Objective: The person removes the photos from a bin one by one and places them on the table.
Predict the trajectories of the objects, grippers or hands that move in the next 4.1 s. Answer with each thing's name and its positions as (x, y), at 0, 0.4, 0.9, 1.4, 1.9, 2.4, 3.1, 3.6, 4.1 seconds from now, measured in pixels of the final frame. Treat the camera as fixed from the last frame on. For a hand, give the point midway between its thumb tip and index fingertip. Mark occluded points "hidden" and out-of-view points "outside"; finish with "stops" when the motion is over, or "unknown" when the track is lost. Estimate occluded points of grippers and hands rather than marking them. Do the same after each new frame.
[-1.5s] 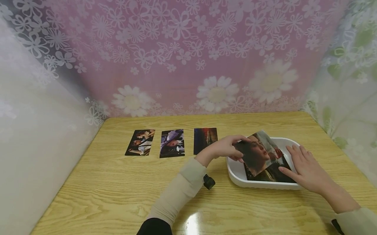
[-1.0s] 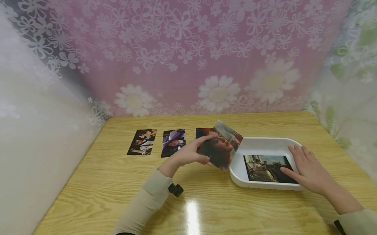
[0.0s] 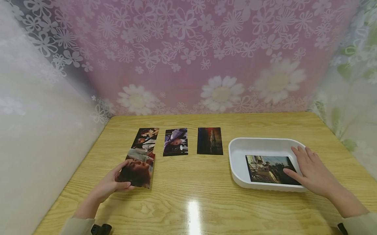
close-up photo of a woman's face: (137, 168) (132, 176) stops
left hand: (135, 171) (129, 180) (129, 183) (169, 164) (231, 147) (260, 152) (262, 164) (263, 164) (265, 158)

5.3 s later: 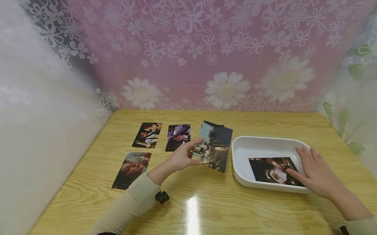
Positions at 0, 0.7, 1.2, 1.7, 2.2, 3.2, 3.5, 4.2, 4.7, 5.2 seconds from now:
outdoor photo with people, trees and blue sky: (213, 146) (174, 172) (171, 176) stops
dark photo of an embracing couple: (275, 172) (275, 172) (275, 172) (275, 172) (275, 172) (277, 171) (277, 171) (276, 168) (266, 162) (235, 141)
left hand: (208, 150) (172, 177) (169, 182) (182, 172) (233, 158) (270, 165) (270, 164) (267, 158) (259, 149) (225, 138)

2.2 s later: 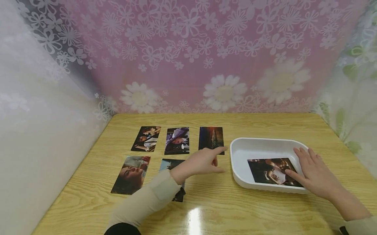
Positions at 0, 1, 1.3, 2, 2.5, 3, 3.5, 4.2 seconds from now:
dark photo of an embracing couple: (274, 172) (276, 172) (275, 172) (275, 169) (264, 163) (232, 142) (204, 158) (211, 179)
left hand: (231, 159) (268, 166) (268, 165) (265, 159) (257, 150) (223, 140) (202, 163) (208, 186)

